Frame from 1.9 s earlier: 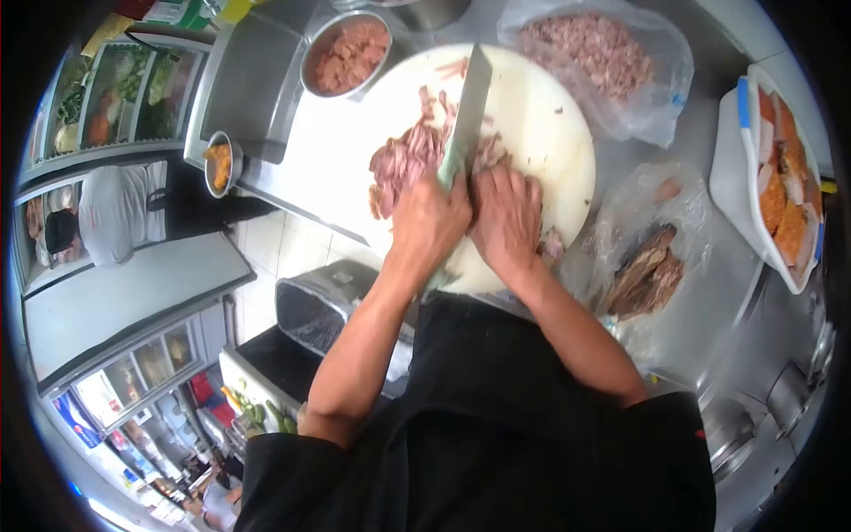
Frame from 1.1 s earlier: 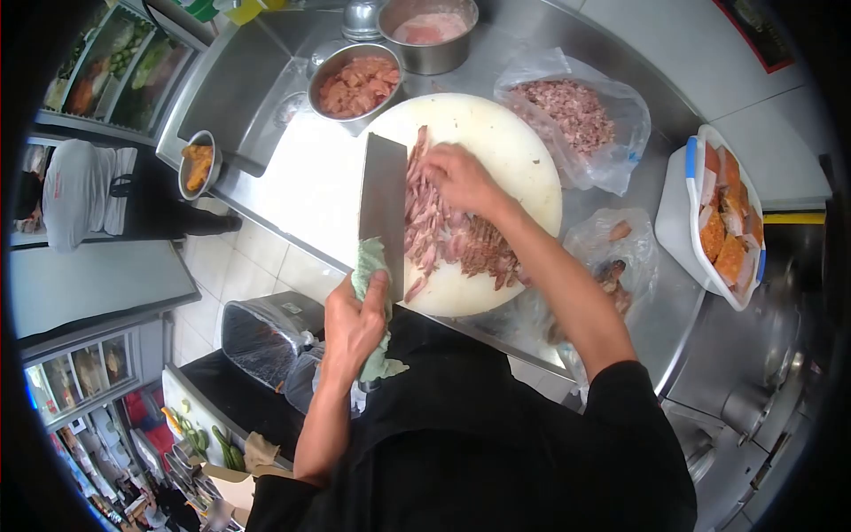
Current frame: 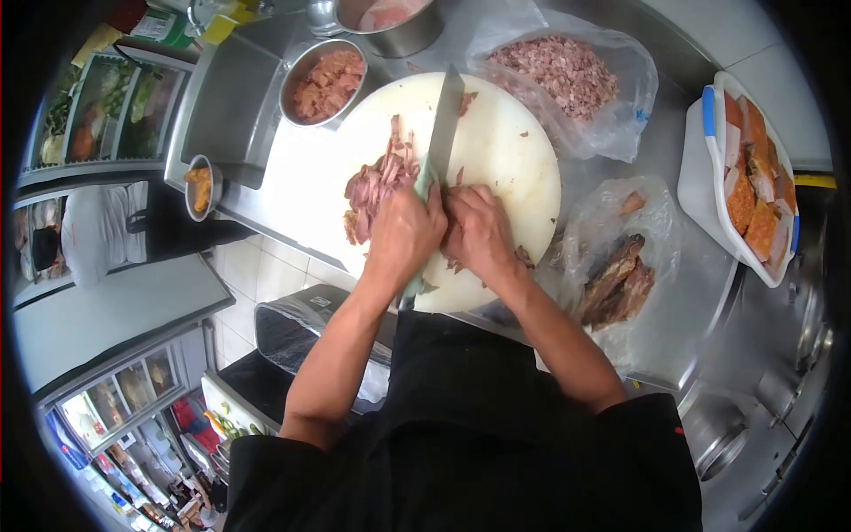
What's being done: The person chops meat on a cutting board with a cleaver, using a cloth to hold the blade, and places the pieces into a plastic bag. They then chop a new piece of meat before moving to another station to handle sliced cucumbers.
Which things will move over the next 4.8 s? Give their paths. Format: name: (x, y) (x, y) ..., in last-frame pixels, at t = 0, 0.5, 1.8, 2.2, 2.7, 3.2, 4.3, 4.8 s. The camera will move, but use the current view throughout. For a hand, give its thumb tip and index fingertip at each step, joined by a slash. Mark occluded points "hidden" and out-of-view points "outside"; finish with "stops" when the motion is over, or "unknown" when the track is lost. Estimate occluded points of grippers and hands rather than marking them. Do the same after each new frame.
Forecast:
steel cleaver: (443, 137) (439, 131) (330, 260) (359, 239) (427, 222) (437, 161) (443, 148) (447, 143)
light green cloth: (423, 186) (418, 181) (328, 320) (348, 306) (402, 283) (409, 217) (422, 203) (430, 196)
pile of sliced cooked meat: (410, 197) (409, 199) (424, 216) (432, 221) (412, 209) (406, 198) stops
left hand: (436, 187)/(425, 201) (426, 179)/(409, 192) (330, 309)/(337, 320) (351, 297)/(351, 307) (410, 287)/(395, 293) (421, 216)/(404, 240) (434, 206)/(419, 225) (440, 199)/(428, 218)
right hand: (453, 217)/(445, 199) (447, 217)/(444, 207) (422, 272)/(402, 275) (472, 217)/(466, 187) (447, 229)/(451, 206) stops

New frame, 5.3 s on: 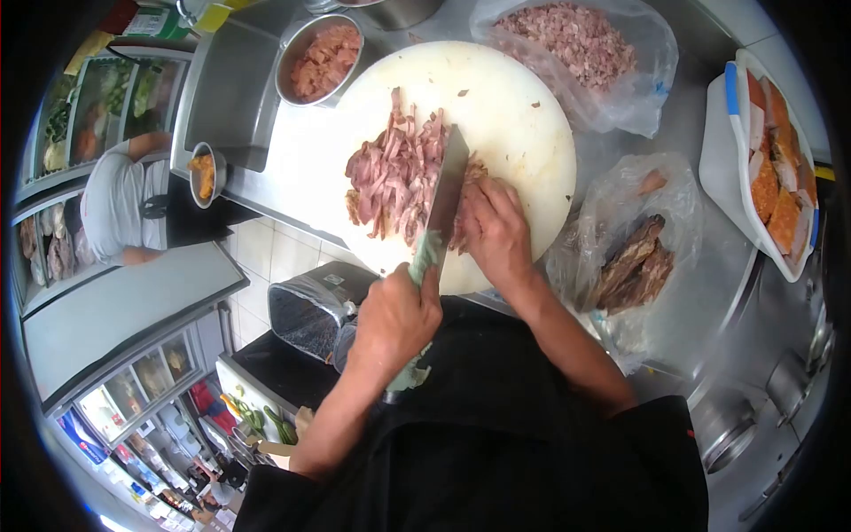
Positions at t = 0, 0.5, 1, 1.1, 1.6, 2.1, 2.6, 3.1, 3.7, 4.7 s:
steel cleaver: (443, 197) (452, 149) (452, 117) (449, 148) (458, 114) (462, 120) (459, 197) (471, 112) (474, 131) (475, 123)
light green cloth: (424, 266) (428, 214) (433, 171) (425, 209) (440, 171) (450, 180) (439, 261) (451, 167) (455, 197) (458, 181)
left hand: (431, 268)/(415, 284) (441, 217)/(422, 244) (445, 169)/(428, 201) (435, 212)/(415, 242) (451, 173)/(436, 196) (459, 187)/(443, 212) (449, 262)/(435, 283) (462, 174)/(445, 191) (467, 201)/(453, 222) (467, 186)/(450, 214)
right hand: (472, 201)/(468, 183) (473, 202)/(469, 191) (469, 201)/(468, 181) (478, 204)/(475, 184) (475, 205)/(472, 190) (475, 207)/(473, 189) (480, 210)/(478, 196) (480, 209)/(477, 193) (478, 219)/(476, 209) (493, 230)/(492, 223)

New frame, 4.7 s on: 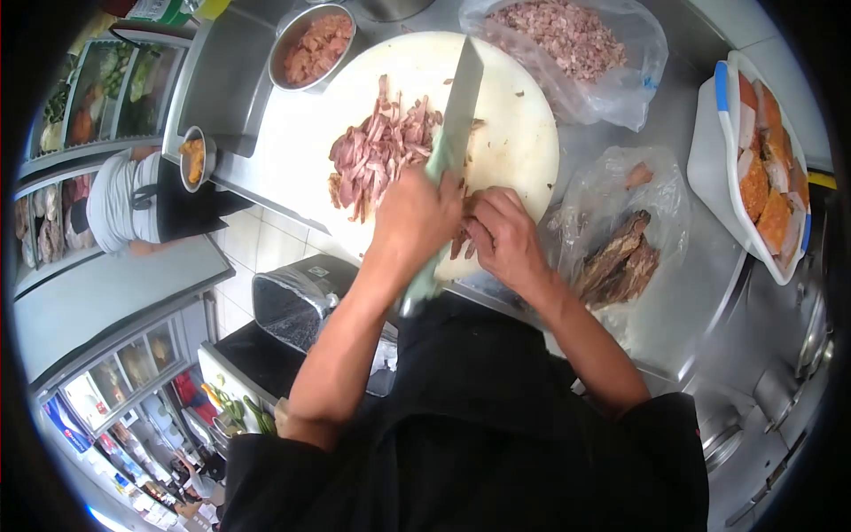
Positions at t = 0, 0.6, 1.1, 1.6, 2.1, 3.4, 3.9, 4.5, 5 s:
steel cleaver: (459, 109) (457, 113) (465, 108) (469, 107) (431, 126) (303, 194) (303, 189) (288, 190) (321, 187)
light green cloth: (439, 165) (437, 171) (443, 161) (453, 159) (409, 208) (313, 259) (309, 255) (294, 257) (317, 252)
pile of sliced cooked meat: (394, 157) (393, 155) (394, 158) (392, 157) (395, 164) (406, 173) (409, 172) (389, 185) (406, 188)
left hand: (447, 170)/(430, 198) (448, 168)/(433, 198) (457, 162)/(442, 188) (466, 161)/(452, 188) (423, 201)/(416, 215) (309, 246)/(319, 248) (306, 242)/(323, 241) (289, 244)/(311, 249) (319, 226)/(338, 249)
right hand: (473, 216)/(472, 209) (479, 214)/(474, 207) (484, 217)/(476, 206) (481, 214)/(477, 206) (485, 233)/(483, 221) (419, 126)/(375, 106) (426, 126)/(420, 120) (390, 178)/(367, 162) (384, 144)/(383, 131)

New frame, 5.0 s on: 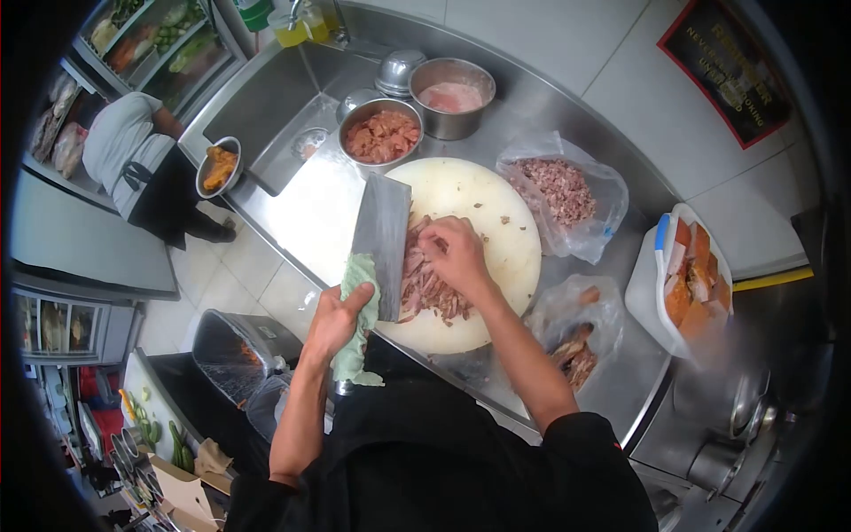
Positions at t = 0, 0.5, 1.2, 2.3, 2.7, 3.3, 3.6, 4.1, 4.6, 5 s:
steel cleaver: (380, 249) (335, 239) (362, 242) (446, 244) (445, 235) (402, 220) (354, 247) (351, 256) stops
light green cloth: (356, 299) (319, 302) (348, 288) (396, 243) (399, 216) (349, 252) (329, 296) stops
pile of sliced cooked meat: (433, 273) (422, 265) (419, 260) (442, 260) (433, 260) (436, 263) (434, 266) (420, 272) (416, 273) (426, 269)
left hand: (370, 278)/(373, 302) (328, 286)/(332, 302) (350, 296)/(338, 300) (377, 246)/(378, 233) (383, 212)/(394, 200) (342, 259)/(336, 253) (333, 301)/(323, 305) stops
right hand: (427, 235)/(429, 226) (442, 228)/(445, 216) (422, 299)/(457, 242) (407, 260)/(478, 259) (429, 268)/(471, 268) (458, 233)/(452, 214) (451, 245)/(445, 234) (398, 245)/(407, 233) (398, 244)/(402, 240) (392, 194)/(401, 198)

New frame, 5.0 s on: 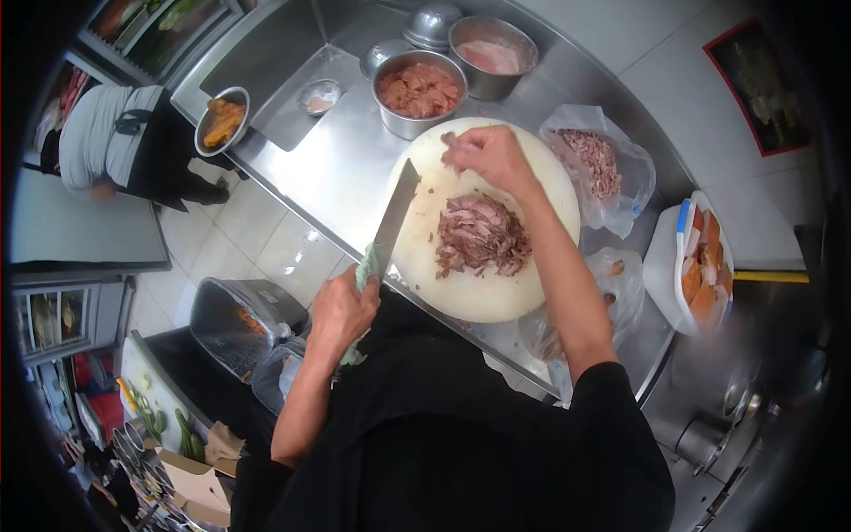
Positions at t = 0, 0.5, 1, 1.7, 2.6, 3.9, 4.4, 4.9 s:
steel cleaver: (395, 215) (403, 210) (443, 219) (457, 213) (423, 211) (449, 223) (480, 150) (448, 226)
light green cloth: (367, 270) (374, 268) (410, 264) (420, 255) (383, 269) (417, 276) (455, 179) (421, 280)
pile of sliced cooked meat: (481, 235) (490, 233) (492, 236) (498, 234) (502, 234) (497, 228) stops
left hand: (373, 275)/(365, 277) (383, 271)/(375, 278) (408, 279)/(395, 273) (418, 268)/(404, 262) (396, 264)/(393, 265) (424, 283)/(407, 285) (467, 182)/(445, 190) (432, 281)/(415, 290)
right hand: (449, 154)/(455, 158) (503, 195)/(517, 201) (454, 280)/(487, 195) (490, 194)/(500, 176) (475, 225)/(502, 193) (466, 210)/(476, 194) (463, 217)/(474, 195) (470, 210)/(475, 202)

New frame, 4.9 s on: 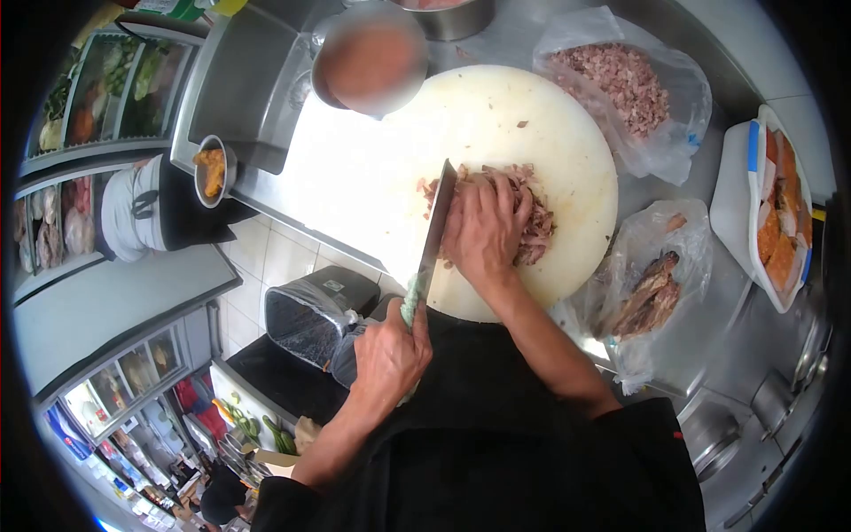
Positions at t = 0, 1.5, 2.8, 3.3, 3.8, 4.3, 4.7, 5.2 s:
steel cleaver: (433, 229) (416, 218) (448, 228) (473, 99) (456, 201) (472, 154) (451, 143) (459, 236)
light green cloth: (411, 301) (399, 288) (425, 301) (455, 152) (434, 283) (452, 224) (431, 224) (432, 317)
left hand: (422, 302)/(407, 311) (407, 294)/(397, 300) (433, 306)/(418, 317) (464, 160)/(447, 178) (437, 290)/(424, 302) (461, 228)/(443, 232) (439, 225)/(424, 238) (444, 315)/(428, 321)
right hand: (460, 197)/(466, 184) (463, 188)/(470, 176) (474, 187)/(477, 179) (472, 196)/(476, 181) (479, 188)/(481, 177) (482, 190)/(481, 177) (486, 189)/(490, 175) (490, 189)/(490, 182)

